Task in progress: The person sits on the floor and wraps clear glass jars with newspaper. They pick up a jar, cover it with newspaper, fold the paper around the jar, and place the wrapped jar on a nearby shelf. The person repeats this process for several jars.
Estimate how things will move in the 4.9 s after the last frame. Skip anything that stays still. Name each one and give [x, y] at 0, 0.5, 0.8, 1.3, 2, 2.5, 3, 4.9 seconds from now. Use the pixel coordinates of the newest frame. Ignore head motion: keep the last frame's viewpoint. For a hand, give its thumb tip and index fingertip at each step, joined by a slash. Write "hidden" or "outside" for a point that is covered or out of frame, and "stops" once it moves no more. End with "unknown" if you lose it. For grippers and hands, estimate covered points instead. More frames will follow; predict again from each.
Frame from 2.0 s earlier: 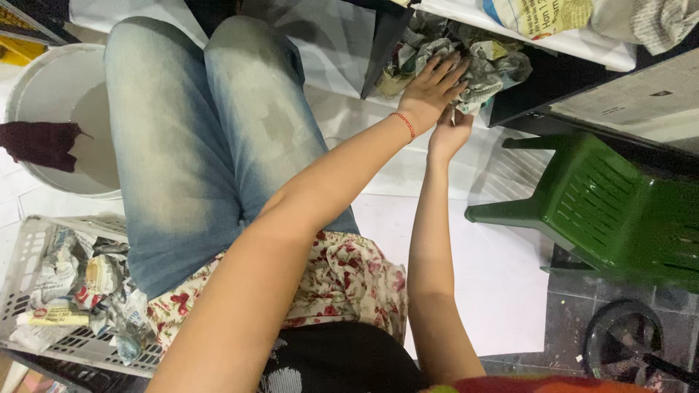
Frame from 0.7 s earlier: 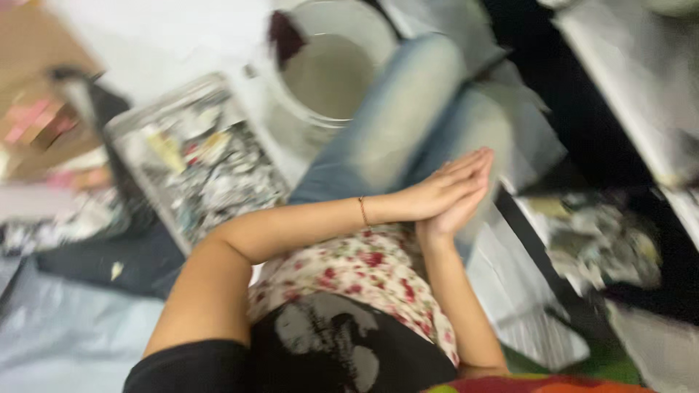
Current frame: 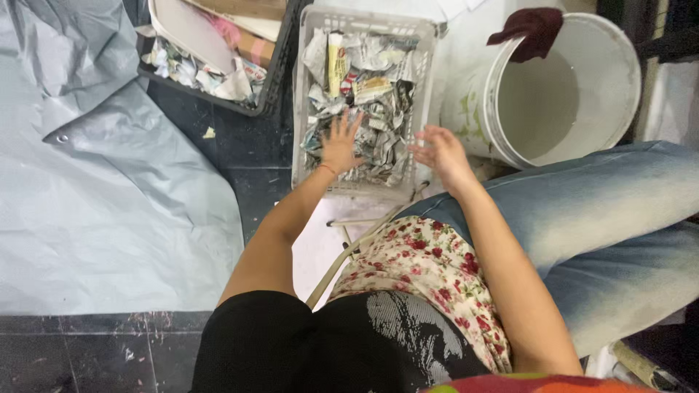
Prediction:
white newspaper sheet with blue lettering: [366, 122] [362, 119] [375, 120] [387, 117] [437, 124] [543, 160] [676, 224] outside
left hand: [363, 161]/[356, 114] [362, 135]/[349, 122] [364, 125]/[366, 125] [355, 129]/[351, 126] [380, 134]/[392, 124] [487, 184]/[496, 182] [637, 282]/[656, 245] outside
right hand: [432, 134]/[426, 128] [420, 141]/[418, 137] [398, 159]/[418, 117] [409, 139]/[416, 142] [485, 151]/[512, 137] [528, 210]/[536, 203] [654, 289]/[663, 287] outside

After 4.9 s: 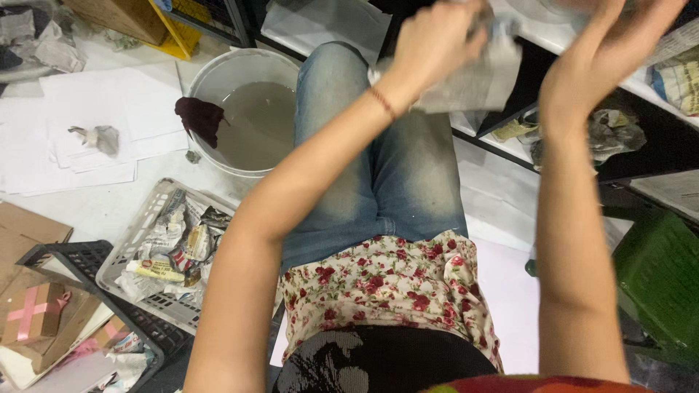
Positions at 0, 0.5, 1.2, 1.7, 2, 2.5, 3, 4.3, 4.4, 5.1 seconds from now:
white newspaper sheet with blue lettering: [464, 74] [411, 125] [399, 141] [382, 104] [364, 124] [360, 129] [345, 127] [335, 152] [339, 152] [348, 159]
cream ceramic soup spoon: hidden [422, 133] [462, 124] [443, 125] [399, 137] [413, 130] [383, 133] [356, 187] [357, 187] hidden
left hand: [477, 35]/[473, 18] [395, 96]/[403, 76] [365, 125]/[359, 91] [389, 151]/[359, 114] [368, 164]/[351, 138] [345, 160]/[367, 139] [359, 156]/[358, 141] [342, 147]/[374, 126] [344, 144]/[378, 123] [365, 169]/[379, 142]
right hand: outside [458, 158]/[466, 155] [491, 161]/[488, 159] [460, 170]/[467, 168] [416, 169]/[424, 170] [427, 164]/[434, 166] [395, 178]/[407, 179] [375, 172]/[367, 149] [376, 184]/[367, 159] [368, 188]/[365, 176]

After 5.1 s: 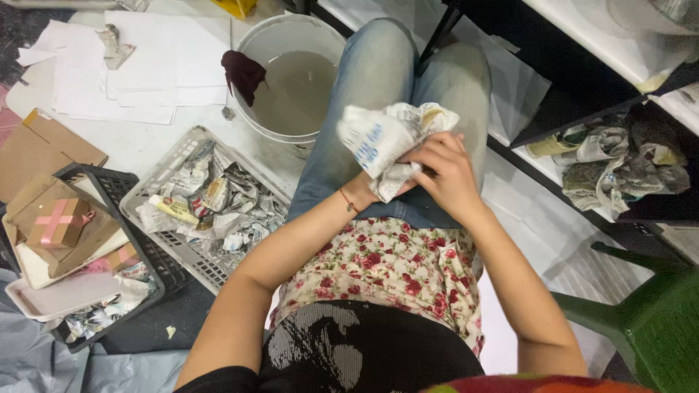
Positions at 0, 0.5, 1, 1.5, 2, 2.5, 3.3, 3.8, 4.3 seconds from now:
white newspaper sheet with blue lettering: [393, 140] [373, 124] [417, 122] [405, 105] [401, 106] [399, 104] [417, 146] [389, 143] [397, 150]
left hand: [407, 153]/[425, 132] [380, 119]/[426, 122] [405, 149]/[423, 150] [385, 128]/[415, 128] [389, 132]/[415, 126] [383, 129]/[410, 120] [410, 140]/[422, 151] [386, 125]/[399, 121] [371, 121]/[397, 125]
right hand: [408, 171]/[408, 158] [399, 187]/[394, 165] [392, 177]/[399, 164] [393, 153]/[399, 139] [403, 140]/[407, 137] [401, 134]/[405, 130] [430, 123]/[423, 122] [394, 153]/[397, 129] [411, 186]/[417, 171]

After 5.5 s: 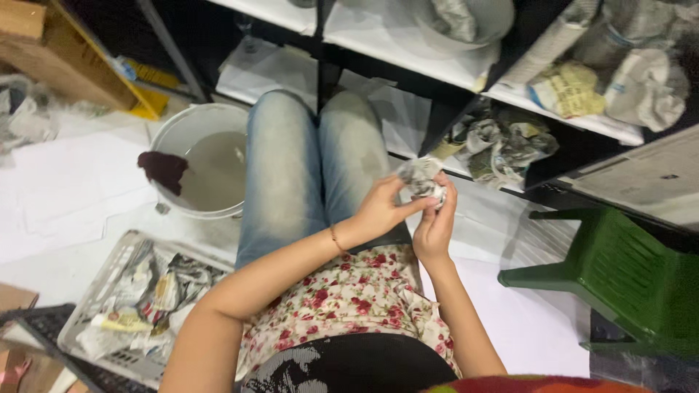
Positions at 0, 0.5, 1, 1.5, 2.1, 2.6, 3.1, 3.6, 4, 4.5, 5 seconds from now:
white newspaper sheet with blue lettering: [422, 183] [497, 157] outside outside outside stops
yellow and green printed newspaper piece: [122, 321] [122, 321] [122, 321] [122, 321] [122, 321] [122, 321] [117, 328] [170, 320] [145, 317] [159, 271] [200, 177]
left hand: [426, 203]/[427, 183] [489, 167]/[493, 160] [462, 3]/[459, 0] [457, 3]/outside [345, 119]/[350, 94] [165, 233]/[167, 214] [140, 330]/[110, 342] [193, 326]/[161, 334] [198, 305]/[170, 303] [147, 298]/[144, 271] [145, 211]/[152, 205]
right hand: [430, 201]/[443, 178] [497, 179]/[501, 170] [486, 9]/outside outside [335, 127]/[333, 97] [159, 220]/[167, 214] [193, 297]/[196, 290] [181, 294]/[184, 285] [141, 345]/[115, 332] [158, 278]/[158, 257] [219, 149]/[228, 150]

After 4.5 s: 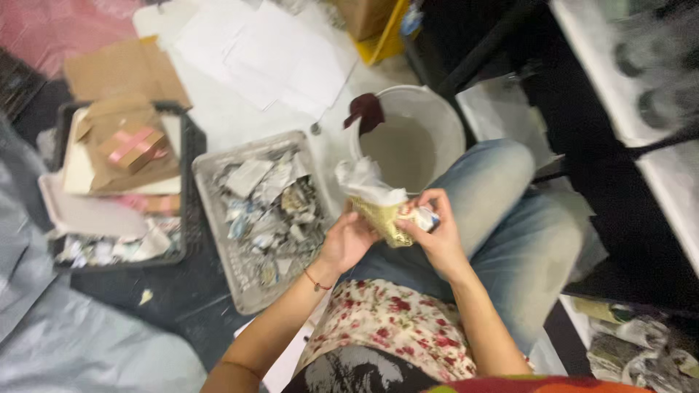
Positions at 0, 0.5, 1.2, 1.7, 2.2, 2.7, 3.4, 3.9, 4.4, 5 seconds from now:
yellow and green printed newspaper piece: [380, 204] [480, 178] [492, 148] [513, 125] [503, 130] [518, 136] [550, 209] [574, 247] [549, 253] [548, 253]
small clear glass: [516, 82] [516, 82] hidden hidden hidden [559, 171] [542, 240] [523, 282] [495, 288] hidden
left hand: [359, 215]/[362, 189] [427, 160]/[427, 158] [466, 128]/[462, 107] [504, 129]/[518, 105] [498, 129]/[494, 115] [520, 160]/[511, 114] [551, 241]/[546, 229] [545, 259]/[554, 250] [514, 260]/[518, 265] [511, 256]/[518, 259]
right hand: [403, 221]/[418, 207] [542, 187]/[540, 191] [509, 149]/[516, 144] [537, 120]/[539, 113] [545, 111]/[549, 110] [561, 144]/[570, 146] [564, 225]/[574, 219] [620, 276]/[616, 268] [505, 295]/[538, 276] [513, 297]/[528, 281]

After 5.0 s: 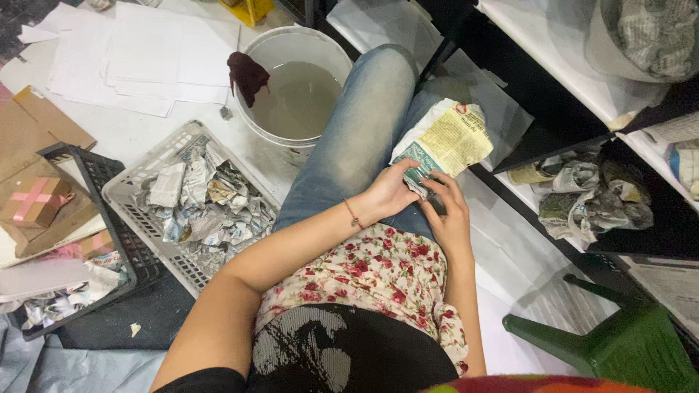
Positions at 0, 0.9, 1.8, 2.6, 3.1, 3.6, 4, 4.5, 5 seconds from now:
yellow and green printed newspaper piece: [442, 144] [460, 149] [460, 155] [454, 146] [452, 146] [448, 145] [437, 148] [434, 162] [416, 201]
left hand: [416, 163]/[425, 162] [423, 186]/[440, 170] [429, 193]/[448, 173] [432, 180]/[447, 164] [434, 169]/[446, 160] [437, 173]/[451, 151] [427, 161]/[406, 141] [444, 180]/[439, 144] [415, 230]/[421, 201]
right hand: [421, 200]/[425, 180] [454, 181]/[448, 179] [451, 190]/[460, 181] [450, 175]/[455, 165] [445, 180]/[452, 166] [443, 178]/[454, 166] [448, 169]/[446, 172] [452, 180]/[451, 161] [443, 173]/[427, 174]

